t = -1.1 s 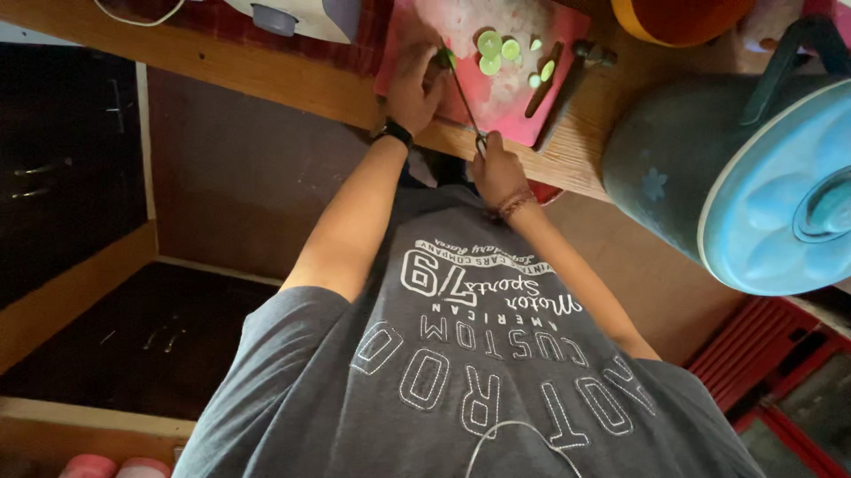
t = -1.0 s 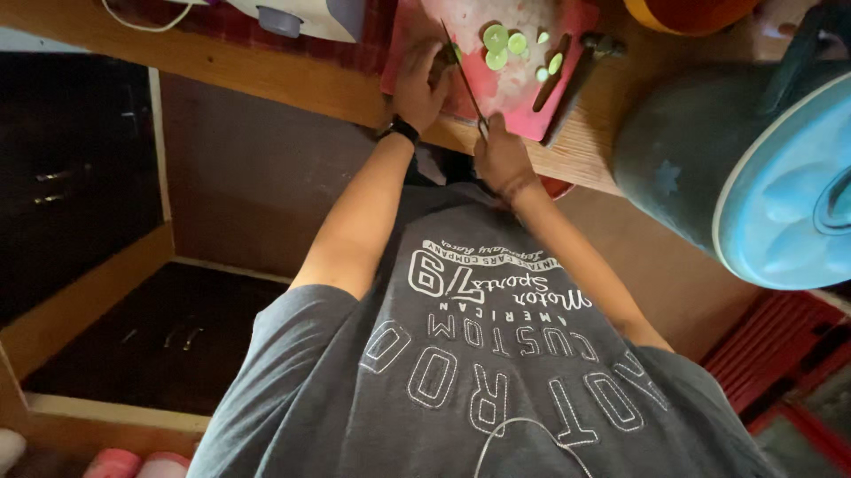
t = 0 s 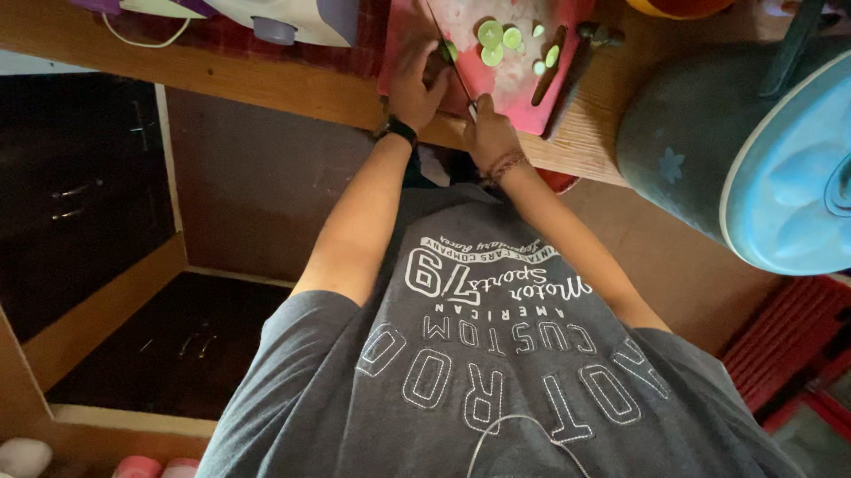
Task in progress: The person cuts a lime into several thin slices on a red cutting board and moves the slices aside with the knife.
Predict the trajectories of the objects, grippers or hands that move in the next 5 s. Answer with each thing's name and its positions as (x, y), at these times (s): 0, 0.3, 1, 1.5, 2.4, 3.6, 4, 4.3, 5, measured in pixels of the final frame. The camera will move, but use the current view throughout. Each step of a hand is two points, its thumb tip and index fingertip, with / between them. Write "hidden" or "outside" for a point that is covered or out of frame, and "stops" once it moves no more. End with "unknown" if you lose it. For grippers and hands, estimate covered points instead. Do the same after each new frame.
kitchen knife: (456, 69) (462, 91) (449, 70) (491, 107) (492, 106) (471, 96) (474, 88) (479, 91) (468, 101)
partly cut green lime: (443, 53) (442, 56) (436, 57) (436, 41) (423, 45) (438, 72) (452, 69) (451, 65) (440, 81)
left hand: (445, 72)/(434, 45) (444, 73)/(432, 43) (443, 70)/(434, 42) (442, 58)/(432, 22) (430, 74)/(431, 37) (448, 77)/(444, 57) (457, 76)/(449, 56) (452, 71)/(450, 47) (450, 81)/(446, 64)
right hand: (471, 120)/(481, 106) (475, 141)/(487, 126) (466, 123)/(475, 107) (499, 159)/(510, 146) (501, 157)/(511, 143) (483, 148)/(494, 132) (486, 144)/(498, 131) (488, 145)/(499, 132) (481, 151)/(495, 136)

